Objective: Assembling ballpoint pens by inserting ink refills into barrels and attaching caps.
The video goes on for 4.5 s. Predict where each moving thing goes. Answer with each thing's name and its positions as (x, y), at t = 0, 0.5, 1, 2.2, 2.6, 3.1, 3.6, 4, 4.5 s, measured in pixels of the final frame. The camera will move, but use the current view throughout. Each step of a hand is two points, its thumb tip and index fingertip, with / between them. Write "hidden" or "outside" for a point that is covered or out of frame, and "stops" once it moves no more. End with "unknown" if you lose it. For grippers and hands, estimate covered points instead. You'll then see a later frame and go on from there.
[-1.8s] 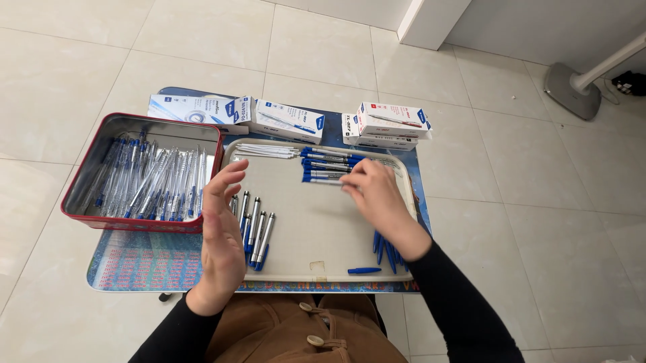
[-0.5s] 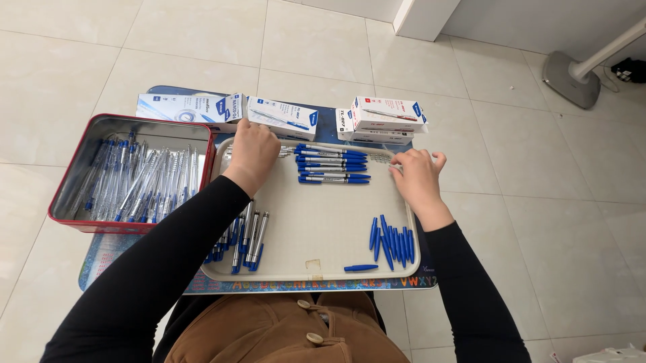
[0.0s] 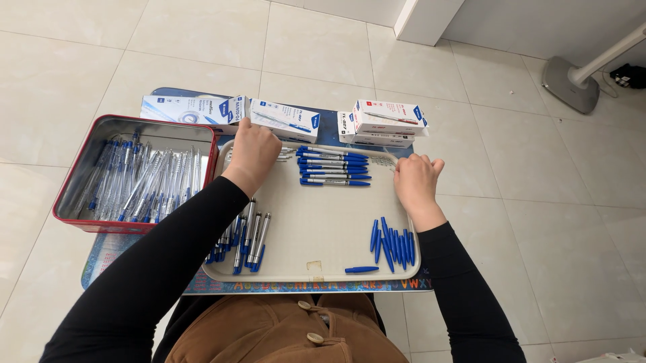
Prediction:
white ink refill: (271, 154) (296, 171) (326, 260) (324, 258) (317, 251) (315, 248) (330, 233) (342, 221) (327, 233)
blue pen cap: (361, 269) (361, 269) (361, 269) (359, 270) (354, 253) (353, 253) (344, 252) (351, 243) (350, 243)
silver pen barrel with blue clip: (260, 242) (260, 242) (260, 242) (260, 242) (260, 242) (260, 242) (260, 242) (263, 233) (292, 253)
left hand: (259, 151)/(263, 148) (286, 186)/(290, 180) (319, 274)/(314, 285) (313, 266)/(313, 273) (299, 256)/(303, 255) (285, 249)/(292, 250) (317, 262)/(333, 242) (269, 243)/(249, 248) (296, 256)/(288, 253)
right hand: (400, 173)/(399, 175) (396, 182)/(395, 182) (365, 236)/(362, 238) (361, 276)/(356, 265) (356, 259)/(352, 251) (352, 260)/(352, 252) (336, 257)/(336, 251) (350, 250)/(350, 240) (348, 250)/(343, 238)

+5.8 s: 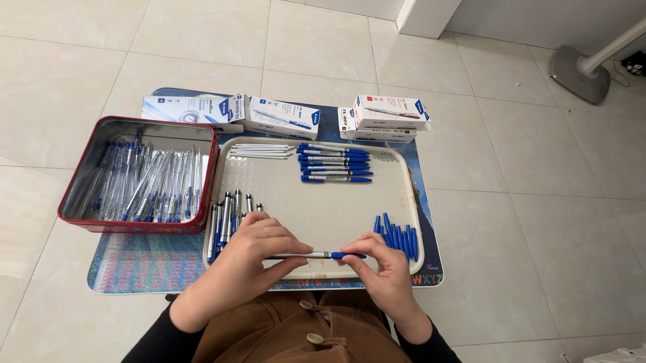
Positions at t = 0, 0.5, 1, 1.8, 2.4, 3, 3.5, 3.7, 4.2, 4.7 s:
blue pen cap: (347, 255) (349, 252) (349, 253) (349, 257) (340, 271) (292, 259) (294, 258) (295, 260) (339, 212) (360, 168)
silver pen barrel with blue clip: (301, 255) (307, 251) (307, 252) (311, 255) (300, 256) (237, 239) (246, 245) (246, 247) (294, 211) (323, 171)
left hand: (307, 262)/(311, 257) (308, 255)/(310, 250) (309, 256)/(310, 251) (311, 259)/(313, 252) (287, 251)/(311, 255) (197, 217)/(259, 192) (184, 226)/(269, 215) (214, 231)/(266, 218) (183, 220)/(227, 156) (211, 215)/(249, 182)
right hand: (345, 259)/(343, 252) (344, 262)/(337, 246) (336, 261)/(337, 239) (331, 270)/(333, 255) (323, 275)/(324, 272) (323, 274)/(318, 266) (320, 269)/(318, 244) (309, 266)/(309, 244) (330, 215)/(323, 207) (351, 174)/(348, 167)

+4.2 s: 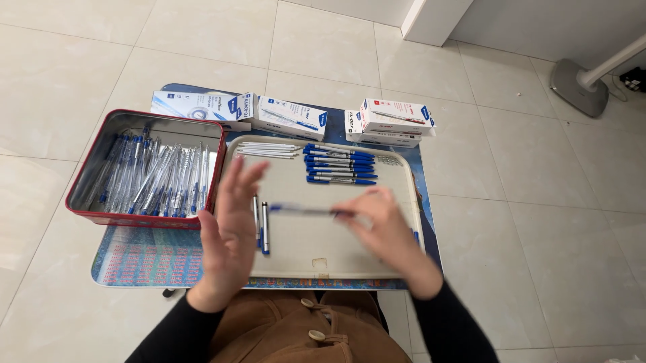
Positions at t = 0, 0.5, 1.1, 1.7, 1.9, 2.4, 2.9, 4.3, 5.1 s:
blue pen cap: (346, 214) (367, 171) (364, 180) (368, 184) stops
silver pen barrel with blue clip: (301, 211) (329, 172) (331, 182) stops
white ink refill: hidden hidden hidden hidden hidden hidden (281, 155) (318, 224) (331, 246)
left hand: (199, 215)/(242, 154) (225, 211)/(261, 180) (277, 214)/(277, 210) (256, 184)/(261, 175) (265, 172)/(270, 164) (269, 167)/(273, 157) (260, 166)/(264, 157) (308, 228)/(314, 227) (305, 247)/(318, 246)
right hand: (338, 216)/(331, 208) (358, 176)/(356, 169) (355, 177)/(355, 170) (402, 169)/(400, 163) (402, 170)/(399, 164) (404, 171)/(401, 165) (402, 168)/(402, 165) (388, 205)/(387, 209) (359, 250)/(359, 258)

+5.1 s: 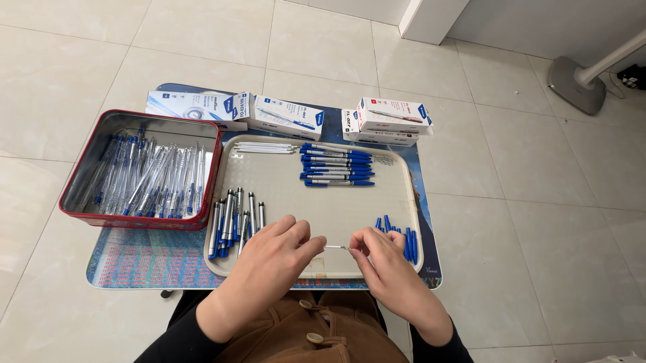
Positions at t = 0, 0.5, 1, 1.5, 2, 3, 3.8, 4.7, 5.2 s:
white ink refill: (326, 246) (325, 247) (332, 252) (329, 242) (318, 233) (312, 234) (309, 226) (312, 221) hidden
blue pen cap: hidden hidden hidden (390, 237) (353, 228) (331, 241) (335, 231) (340, 225) (335, 229)
silver pen barrel with blue clip: (243, 234) (243, 234) (243, 234) (243, 234) (243, 234) (243, 234) hidden (278, 217) (299, 228)
silver pen barrel with blue clip: (261, 217) (261, 217) (261, 217) (261, 217) (261, 217) (261, 217) (272, 216) (272, 197) (272, 197)
left hand: (300, 247)/(314, 247) (302, 248)/(314, 246) (315, 252)/(322, 252) (321, 244)/(323, 238) (312, 235)/(317, 224) (308, 234)/(316, 227) (272, 223)/(261, 222) (256, 216)/(277, 217) (299, 229)/(301, 231)
right hand: (355, 250)/(355, 258) (354, 249)/(354, 258) (344, 255)/(343, 259) (375, 235)/(381, 237) (348, 232)/(351, 229) (323, 246)/(326, 237) (329, 232)/(323, 222) (335, 228)/(327, 219) (325, 235)/(324, 221)

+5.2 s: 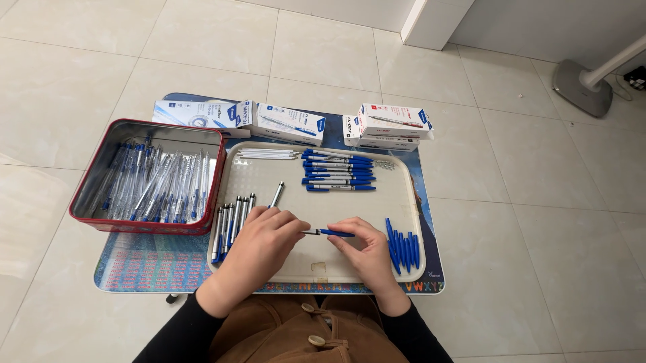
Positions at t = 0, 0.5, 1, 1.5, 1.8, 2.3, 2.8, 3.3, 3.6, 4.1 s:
blue pen cap: (337, 233) (338, 242) (335, 244) (334, 240) (331, 241) (334, 241) (335, 240) (341, 241) (315, 260) (280, 253)
silver pen barrel with blue clip: (300, 231) (304, 240) (300, 245) (295, 242) (303, 242) (304, 242) (304, 240) (301, 233) (276, 240) (228, 232)
left hand: (302, 233)/(303, 235) (304, 243)/(310, 242) (308, 248)/(317, 247) (306, 241)/(312, 241) (309, 242)/(314, 243) (309, 243)/(314, 242) (309, 241)/(313, 242) (307, 239)/(297, 215) (218, 221)/(306, 222) (191, 201)/(258, 164)
right hand: (327, 238)/(325, 225) (328, 236)/(330, 239) (329, 238)/(324, 243) (325, 241)/(319, 232) (331, 231)/(323, 244) (328, 237)/(322, 246) (323, 243)/(320, 238) (331, 236)/(324, 248) (318, 270)/(315, 254) (323, 255)/(316, 245)

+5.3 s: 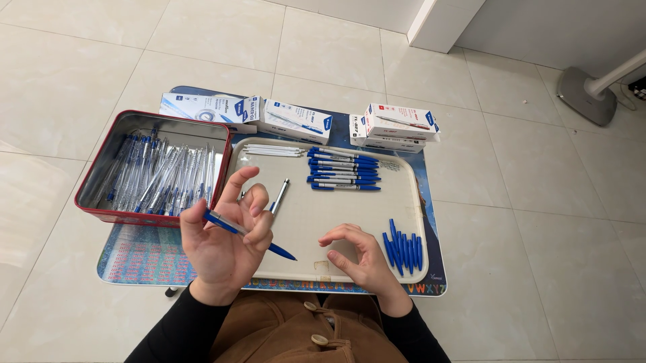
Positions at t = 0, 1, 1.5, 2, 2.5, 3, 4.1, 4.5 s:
blue pen cap: (283, 252) (366, 184) (371, 190) stops
silver pen barrel with blue clip: (234, 227) (336, 187) stops
white ink refill: hidden hidden hidden hidden (289, 153) (304, 148) (339, 251) (331, 240)
left hand: (203, 201)/(256, 173) (280, 210)/(274, 206) (266, 196)/(265, 188) (281, 166)/(283, 163) (281, 164)/(283, 160) (281, 167)/(285, 161) (321, 261)/(336, 262) (317, 250)/(327, 253)
right hand: (326, 252)/(320, 245) (364, 182)/(362, 176) (401, 168)/(398, 163) (399, 176)/(397, 169) (396, 175)/(394, 174) (404, 184)/(403, 185) (356, 243)/(352, 243) (398, 248)/(404, 245)

